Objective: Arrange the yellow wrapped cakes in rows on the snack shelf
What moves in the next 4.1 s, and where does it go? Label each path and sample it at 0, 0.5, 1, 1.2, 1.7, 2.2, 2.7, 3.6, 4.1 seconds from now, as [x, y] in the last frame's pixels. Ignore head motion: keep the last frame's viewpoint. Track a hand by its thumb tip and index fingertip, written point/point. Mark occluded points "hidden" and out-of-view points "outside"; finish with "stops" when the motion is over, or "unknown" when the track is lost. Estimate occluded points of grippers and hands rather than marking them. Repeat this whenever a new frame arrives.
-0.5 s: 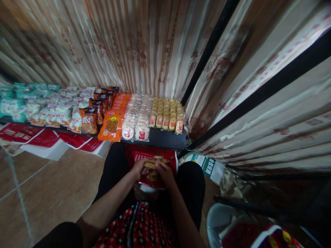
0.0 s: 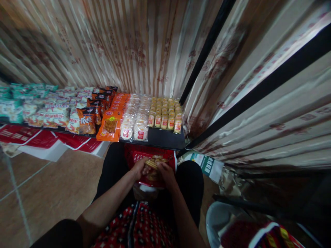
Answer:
yellow wrapped cake: [152, 164] [153, 164] [156, 165] [158, 164] [158, 161] [161, 146] [168, 141] [171, 134] [171, 130]
left hand: [148, 158]/[150, 164] [148, 158]/[153, 165] [152, 160]/[153, 162] [156, 162]/[156, 164] [161, 164]/[160, 164] [160, 148]/[161, 147] [164, 142]/[164, 140] [168, 134]/[168, 133] [168, 131]/[169, 129]
right hand: [157, 163]/[155, 164] [159, 161]/[156, 165] [161, 159]/[160, 161] [161, 157]/[161, 159] [160, 153]/[161, 154] [163, 151]/[162, 148] [168, 143]/[169, 142] [172, 136]/[174, 134] [173, 135]/[174, 132]

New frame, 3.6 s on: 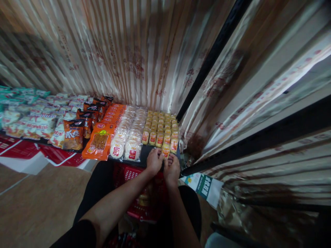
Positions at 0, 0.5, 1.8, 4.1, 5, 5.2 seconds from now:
left hand: [162, 155]/[162, 153] [163, 151]/[163, 148] [162, 153]/[163, 153] [143, 192]/[144, 187] [137, 190]/[138, 188] [137, 189]/[137, 189]
right hand: [167, 157]/[168, 155] [168, 156]/[169, 153] [172, 159]/[172, 153] [146, 184]/[145, 185] [144, 186]/[142, 185] [143, 187]/[140, 188]

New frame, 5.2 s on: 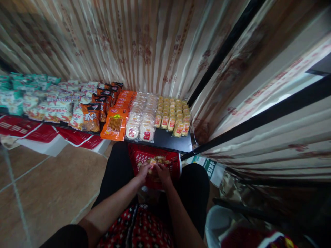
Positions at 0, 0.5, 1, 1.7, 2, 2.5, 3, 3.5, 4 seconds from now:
yellow wrapped cake: [153, 164] [155, 163] [165, 159] [167, 142] [169, 138] [169, 133] [170, 129] stops
left hand: [152, 166]/[152, 166] [154, 165]/[154, 162] [161, 162]/[162, 158] [164, 145]/[165, 142] [165, 142]/[167, 138] [168, 137]/[168, 132] [168, 134]/[169, 129] [169, 135]/[171, 129] [170, 137]/[172, 131]
right hand: [157, 165]/[154, 166] [157, 166]/[157, 164] [166, 163]/[167, 159] [171, 148]/[172, 142] [172, 146]/[174, 138] [173, 142]/[174, 134] [172, 140]/[173, 132] [175, 142]/[172, 135] [180, 140]/[180, 132]

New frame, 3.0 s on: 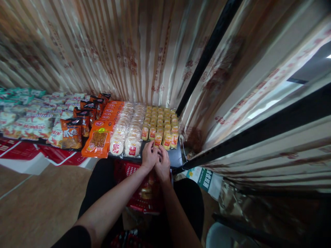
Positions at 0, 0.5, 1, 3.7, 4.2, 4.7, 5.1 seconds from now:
right hand: [158, 155]/[159, 146] [161, 156]/[158, 149] [167, 153]/[167, 145] unknown

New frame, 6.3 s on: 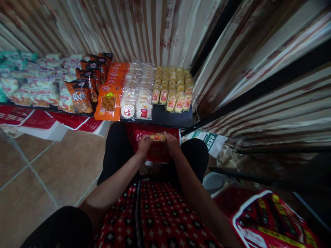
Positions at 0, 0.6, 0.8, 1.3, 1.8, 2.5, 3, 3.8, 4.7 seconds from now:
yellow wrapped cake: [158, 138] [159, 137] [158, 136] [162, 130] [163, 124] [163, 113] [162, 108] [163, 105] [164, 104]
left hand: [154, 140]/[152, 138] [158, 144]/[158, 138] [162, 144]/[160, 140] [161, 135]/[158, 134] [159, 129]/[161, 128] [162, 121]/[162, 114] [162, 112]/[158, 107] [164, 108]/[159, 103] [164, 109]/[164, 104]
right hand: [165, 131]/[162, 135] [163, 131]/[160, 133] [162, 132]/[160, 133] [164, 133]/[165, 130] [167, 127]/[167, 123] [168, 120]/[167, 114] [166, 116]/[166, 109] [164, 114]/[166, 106] [175, 114]/[172, 107]

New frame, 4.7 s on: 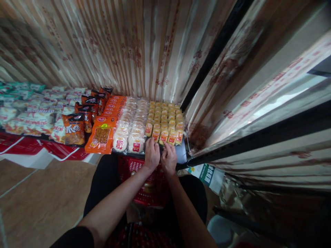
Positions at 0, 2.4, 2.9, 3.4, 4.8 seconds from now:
left hand: [155, 143]/[155, 137] [149, 181]/[147, 180] [146, 183]/[147, 182] unknown

